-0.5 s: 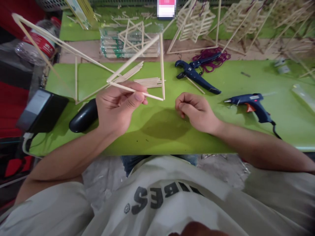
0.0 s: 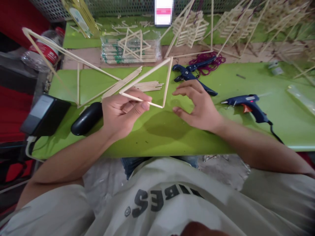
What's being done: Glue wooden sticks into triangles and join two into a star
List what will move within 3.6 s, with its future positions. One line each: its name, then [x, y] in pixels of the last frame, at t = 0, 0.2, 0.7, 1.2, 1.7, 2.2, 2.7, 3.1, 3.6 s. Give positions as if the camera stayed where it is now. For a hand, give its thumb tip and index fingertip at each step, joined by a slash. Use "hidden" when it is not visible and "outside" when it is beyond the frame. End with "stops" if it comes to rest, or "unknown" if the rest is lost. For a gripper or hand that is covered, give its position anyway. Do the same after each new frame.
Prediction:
small wooden stick triangle: [152, 86] [158, 94] [164, 103] [170, 116] [164, 109] [163, 107] [160, 111] [166, 104] [165, 105]
left hand: [153, 105]/[148, 103] [154, 110]/[152, 106] [160, 115]/[160, 114] [159, 117]/[160, 109] [149, 112]/[159, 95] [157, 108]/[162, 95] [160, 109]/[163, 102] [160, 108]/[164, 108] [164, 120]/[165, 117]
right hand: [173, 109]/[174, 97] [186, 98]/[185, 102] [182, 108]/[178, 100] [182, 121]/[177, 117] [172, 119]/[168, 117] [165, 118]/[168, 121] [162, 121]/[166, 124] [169, 112]/[171, 115] [168, 114]/[166, 106]

